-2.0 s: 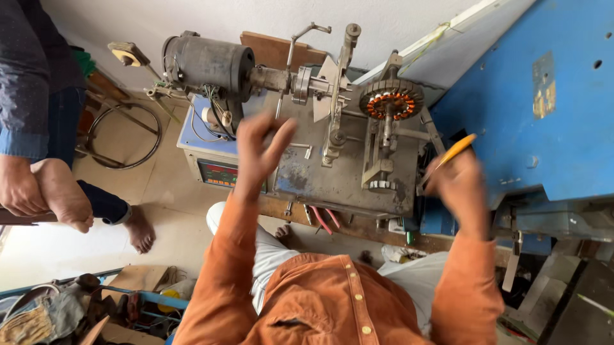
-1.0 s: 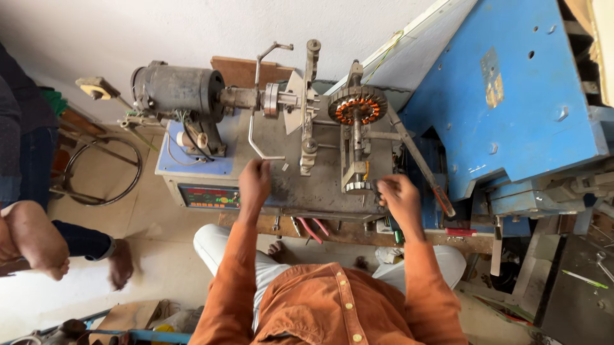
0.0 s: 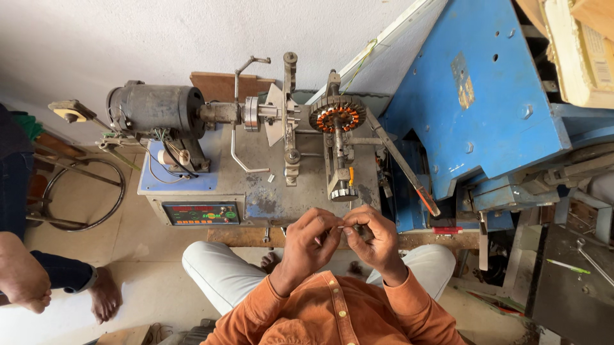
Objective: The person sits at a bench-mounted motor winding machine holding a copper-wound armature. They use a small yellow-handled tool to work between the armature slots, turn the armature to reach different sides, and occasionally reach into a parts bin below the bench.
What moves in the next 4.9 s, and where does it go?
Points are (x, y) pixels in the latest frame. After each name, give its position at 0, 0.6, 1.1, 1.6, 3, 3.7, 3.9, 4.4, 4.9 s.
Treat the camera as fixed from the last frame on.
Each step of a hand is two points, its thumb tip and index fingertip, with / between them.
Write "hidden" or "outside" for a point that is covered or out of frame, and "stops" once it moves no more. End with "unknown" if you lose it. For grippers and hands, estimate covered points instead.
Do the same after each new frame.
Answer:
small white insulation paper piece: (341, 227) (344, 229) (350, 199) (355, 107) (343, 111) (348, 112) (348, 113) (345, 110) (342, 109)
left hand: (337, 229)/(338, 223) (338, 231)/(334, 226) (346, 205)/(345, 202) (329, 112)/(331, 84) (337, 112)/(334, 100) stops
right hand: (346, 229)/(347, 226) (345, 231)/(347, 228) (357, 205)/(357, 200) (355, 107)/(358, 104) (349, 113)/(347, 112) (352, 111)/(356, 113) (354, 114)/(355, 116) (350, 112)/(351, 110) (347, 111)/(346, 109)

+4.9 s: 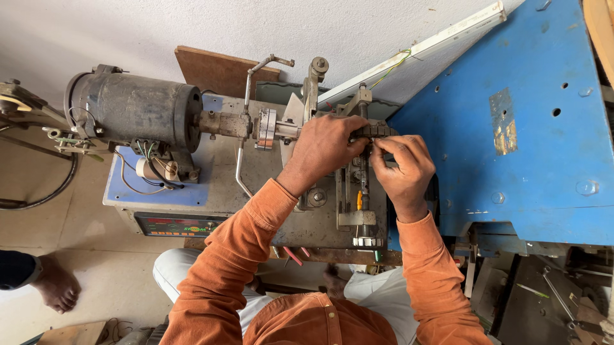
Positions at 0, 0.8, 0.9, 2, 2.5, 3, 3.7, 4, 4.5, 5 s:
copper-wound armature: (367, 132) (368, 131) (368, 131) (364, 134) (364, 134) (361, 133) (361, 132) (361, 133) (358, 136) (355, 136)
right hand: (376, 143)/(378, 143) (379, 143)/(380, 142) (378, 143)/(379, 141) (373, 144)/(384, 122) (371, 139)/(383, 123) (371, 141)/(383, 124) (372, 142)/(382, 124) (371, 138)/(382, 124) (400, 159)/(407, 146) (348, 214)/(352, 219)

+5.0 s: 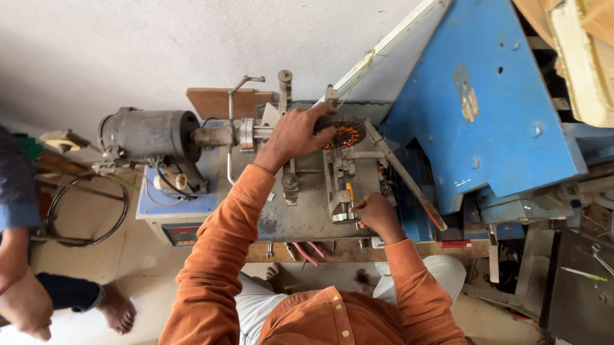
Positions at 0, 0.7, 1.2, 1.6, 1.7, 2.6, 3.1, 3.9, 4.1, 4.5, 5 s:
yellow-handled screwdriver: (351, 195) (368, 115) (369, 120) (374, 129) (386, 125) (366, 147) (367, 152) (364, 202) (361, 200) (356, 196) (349, 191)
left hand: (332, 131)/(332, 110) (330, 133)/(332, 114) (329, 133)/(329, 116) (331, 136)/(328, 118) (329, 135)/(329, 119) (334, 131)/(336, 115) (332, 134)/(334, 116) (268, 210)/(262, 204) (273, 196)/(270, 190) (269, 212)/(270, 212) (280, 228)/(277, 225)
right hand: (350, 208)/(356, 213) (349, 118)/(355, 117) (349, 123)/(356, 122) (352, 128)/(359, 128) (359, 126)/(365, 125) (348, 139)/(358, 140) (348, 139)/(357, 141) (362, 214)/(362, 194) (369, 212)/(370, 202) (391, 224)/(394, 216) (339, 239)/(339, 230)

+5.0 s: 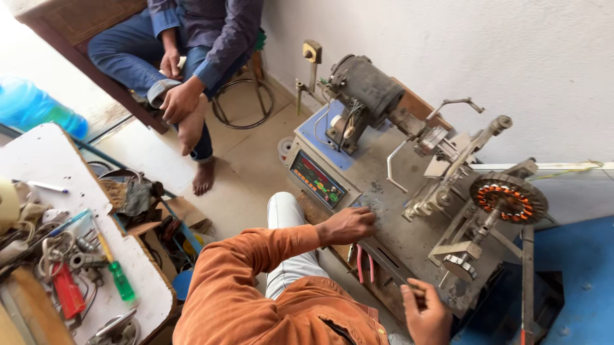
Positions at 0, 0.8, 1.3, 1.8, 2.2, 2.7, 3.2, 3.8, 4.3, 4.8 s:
copper-wound armature: (508, 198) (508, 198) (508, 198) (508, 198) (508, 198) (508, 198) (495, 208) (508, 204) stops
small white insulation paper piece: hidden (402, 283) (403, 289) (406, 294) (407, 295) (429, 302) (526, 205) (522, 203) (522, 197) (520, 189)
left hand: (366, 233)/(366, 229) (389, 281)/(385, 292) (395, 289)/(396, 285) (400, 294)/(393, 290) (396, 294)/(390, 292) (412, 300)/(418, 295) (494, 197)/(511, 184) (500, 202)/(510, 192) stops
right hand: (405, 289)/(411, 282) (398, 297)/(410, 287) (395, 297)/(398, 287) (401, 298)/(399, 296) (402, 298)/(407, 293) (420, 305)/(423, 304) (523, 209)/(530, 209) (518, 214)/(524, 217) (516, 213)/(520, 213) (515, 209)/(519, 209)

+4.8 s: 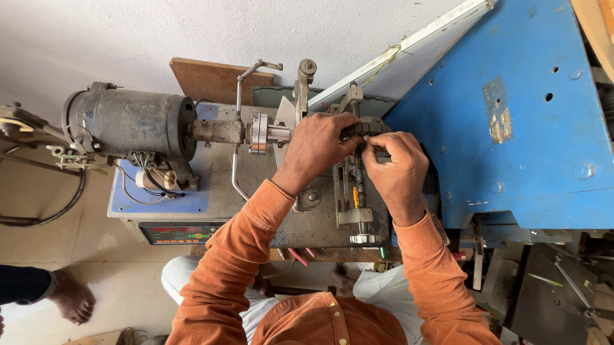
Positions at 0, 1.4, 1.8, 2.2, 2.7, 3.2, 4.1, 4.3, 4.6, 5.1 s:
right hand: (370, 141)/(374, 142) (372, 141)/(371, 139) (373, 140)/(372, 139) (369, 141)/(371, 143) (374, 141)/(373, 138) (372, 139)/(373, 136) (372, 144)/(367, 137) (371, 144)/(368, 135) (369, 143)/(368, 137) (367, 142)/(378, 119)

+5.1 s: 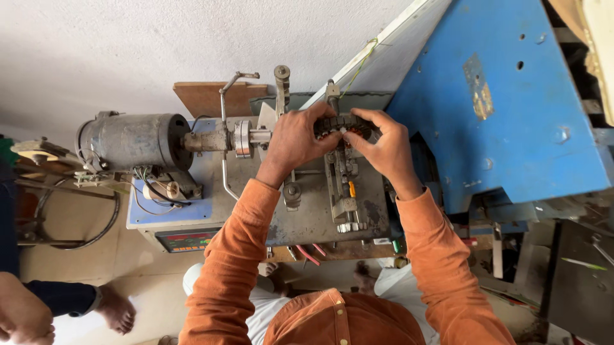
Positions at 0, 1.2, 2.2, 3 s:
right hand: (346, 134)/(354, 110) (345, 134)/(349, 126) (346, 129)/(352, 112) (352, 135)/(365, 103)

